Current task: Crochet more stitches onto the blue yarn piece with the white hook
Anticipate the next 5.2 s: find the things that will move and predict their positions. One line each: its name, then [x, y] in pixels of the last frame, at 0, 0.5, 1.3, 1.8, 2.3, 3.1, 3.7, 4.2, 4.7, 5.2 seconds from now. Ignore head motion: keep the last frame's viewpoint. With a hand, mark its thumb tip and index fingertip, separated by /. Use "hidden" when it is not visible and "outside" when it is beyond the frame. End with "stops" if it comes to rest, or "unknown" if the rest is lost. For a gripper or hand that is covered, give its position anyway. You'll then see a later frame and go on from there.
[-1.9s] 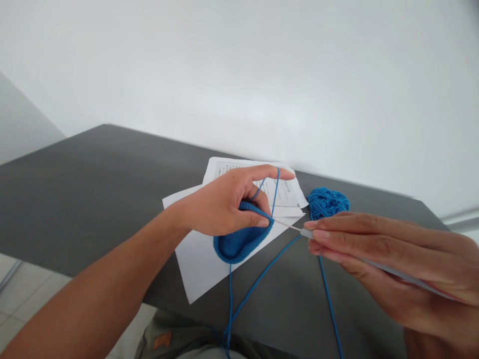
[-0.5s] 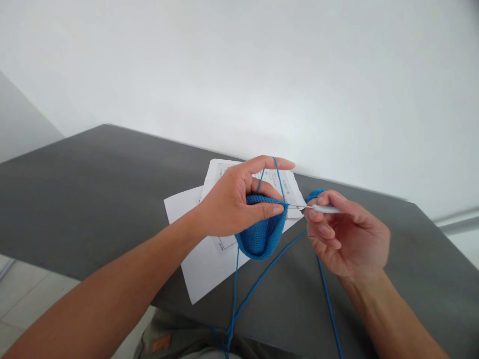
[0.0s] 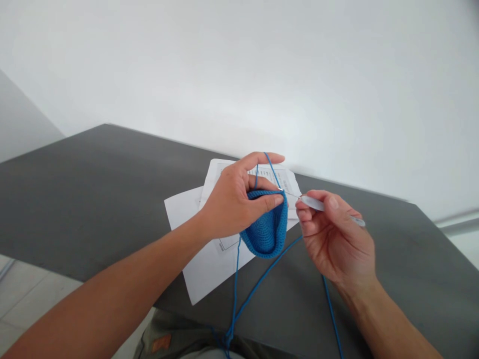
blue crocheted piece: [265, 225] [272, 227] [272, 223] [272, 221] [271, 226] [266, 219] [253, 226] [244, 232] [241, 234] [247, 231]
white crochet hook: [320, 206] [323, 206] [318, 207] [314, 233] [310, 228] [300, 223] [342, 225] [352, 235] [349, 234] [334, 214]
left hand: [286, 203]/[284, 162] [291, 204]/[284, 155] [292, 202]/[282, 149] [286, 195]/[274, 154] [307, 208]/[288, 146] [301, 194]/[280, 134] [287, 197]/[285, 154] [283, 213]/[289, 174] [278, 223]/[290, 184] [284, 217]/[290, 179]
right hand: [329, 199]/[315, 195] [333, 198]/[320, 193] [329, 198]/[314, 193] [295, 216]/[296, 196] [293, 232]/[303, 221] [285, 226]/[295, 205] [319, 225]/[325, 207] [331, 233]/[332, 221] [330, 233]/[329, 221] [335, 209]/[320, 204]

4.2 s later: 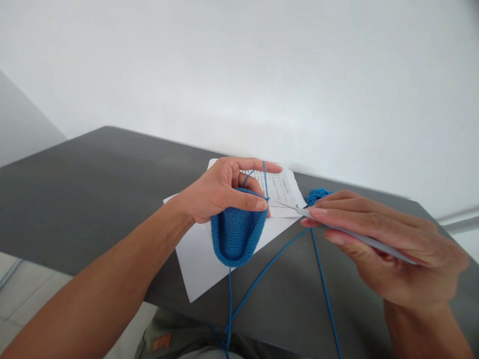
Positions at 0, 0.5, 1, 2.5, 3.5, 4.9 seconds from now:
blue crocheted piece: [237, 228] [234, 230] [241, 228] [268, 233] [271, 242] [270, 243]
white crochet hook: [338, 228] [337, 228] [324, 210] [308, 199] [307, 204] [323, 208]
left hand: [274, 209]/[282, 171] [270, 219]/[284, 181] [276, 213]/[283, 176] [293, 207]/[286, 169] [294, 220]/[287, 165] [295, 219]/[285, 173]
right hand: [321, 228]/[317, 215] [320, 228]/[315, 215] [326, 204]/[310, 199] [322, 192]/[304, 187] [325, 195]/[310, 202] [330, 200]/[315, 200]

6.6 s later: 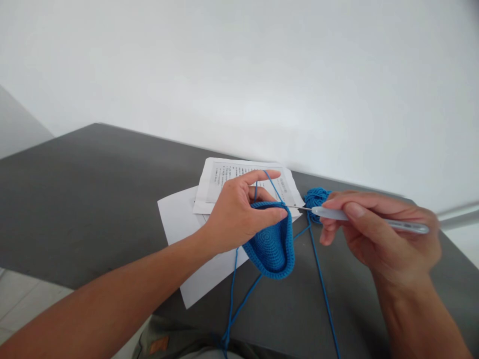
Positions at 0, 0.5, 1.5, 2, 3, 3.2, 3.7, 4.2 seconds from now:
blue crocheted piece: [270, 240] [271, 239] [273, 246] [271, 258] [267, 258] [267, 255] [266, 251] [265, 246]
white crochet hook: [350, 217] [347, 213] [320, 207] [334, 213] [353, 224] [353, 224] [351, 219] [348, 225]
left hand: [290, 216]/[282, 178] [291, 215]/[280, 173] [291, 214]/[279, 169] [295, 226]/[287, 179] [287, 229]/[287, 188] [285, 226]/[285, 187] [285, 222]/[285, 182] [279, 220]/[283, 180]
right hand: [339, 206]/[334, 204] [344, 200]/[333, 200] [326, 197]/[308, 199] [340, 203]/[326, 205] [340, 215]/[330, 215] [335, 214]/[330, 213] [332, 207]/[324, 209] [324, 210]/[318, 211]

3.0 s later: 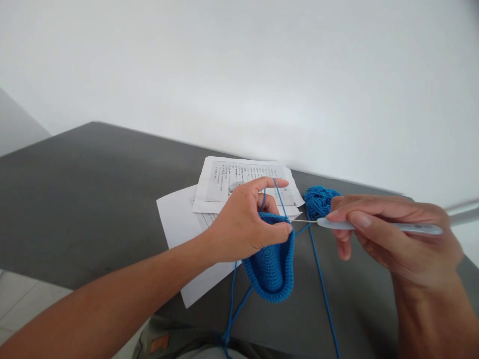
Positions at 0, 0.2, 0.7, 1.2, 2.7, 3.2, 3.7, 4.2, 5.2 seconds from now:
blue crocheted piece: [270, 259] [270, 256] [269, 253] [267, 247] [273, 232] [270, 235] [269, 237] [270, 245] [269, 248]
white crochet hook: [359, 225] [359, 225] [357, 221] [354, 226] [323, 207] [323, 209] [328, 211] [326, 201] [351, 203]
left hand: [291, 230]/[289, 188] [289, 227]/[287, 187] [288, 223]/[288, 182] [282, 220]/[285, 180] [293, 206]/[277, 166] [290, 206]/[277, 168] [290, 208]/[278, 171] [294, 217]/[285, 180] [292, 221]/[285, 186]
right hand: [345, 216]/[335, 216] [340, 214]/[335, 214] [337, 208]/[329, 209] [328, 210]/[323, 212] [327, 192]/[308, 202] [322, 198]/[306, 192] [320, 211]/[314, 199] [324, 195]/[315, 199] [330, 206]/[328, 201]

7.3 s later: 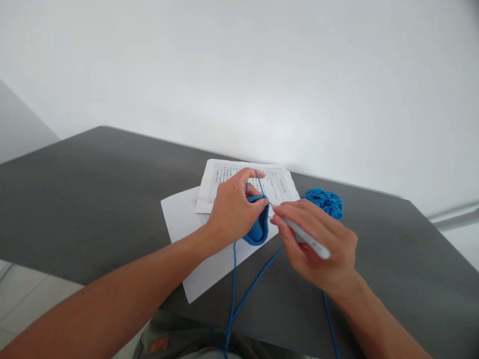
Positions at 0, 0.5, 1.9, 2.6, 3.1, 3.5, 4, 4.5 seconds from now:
blue crocheted piece: [257, 223] [259, 221] [267, 231] [262, 221] [259, 220] [261, 229] [262, 233] [261, 237]
white crochet hook: [296, 229] [288, 233] [318, 203] [305, 240] [324, 228] [346, 204] [344, 201] [348, 205]
left hand: [264, 200]/[265, 179] [263, 199]/[262, 179] [288, 209]/[280, 172] [281, 202]/[272, 174] [278, 201]/[271, 176] [284, 213]/[281, 183] [289, 215]/[285, 185] [290, 220]/[289, 188]
right hand: [280, 219]/[272, 214] [275, 222]/[266, 213] [311, 193]/[299, 195] [283, 221]/[271, 209] [295, 217]/[294, 206] [331, 190]/[323, 201] [334, 188]/[322, 201] [341, 191]/[327, 203]

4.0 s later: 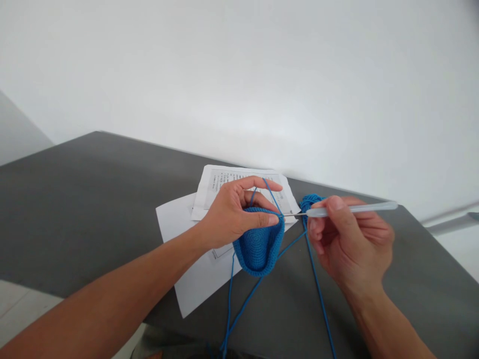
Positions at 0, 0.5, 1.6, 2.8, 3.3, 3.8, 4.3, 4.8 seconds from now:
blue crocheted piece: [259, 242] [258, 247] [259, 251] [257, 246] [259, 257] [260, 248] [266, 249] [268, 247]
white crochet hook: [338, 210] [342, 214] [349, 215] [374, 240] [339, 215] [306, 208] stops
left hand: [285, 223]/[281, 193] [286, 229]/[284, 196] [289, 230]/[286, 198] [285, 232]/[283, 204] [292, 242]/[289, 206] [287, 226]/[282, 194] [287, 225]/[279, 190] [286, 225]/[280, 186]
right hand: [328, 197]/[317, 209] [335, 201]/[322, 212] [347, 205]/[331, 212] [333, 226]/[339, 223] [342, 202]/[327, 217] [311, 197]/[297, 207] [314, 207]/[302, 199] [312, 206]/[304, 197]

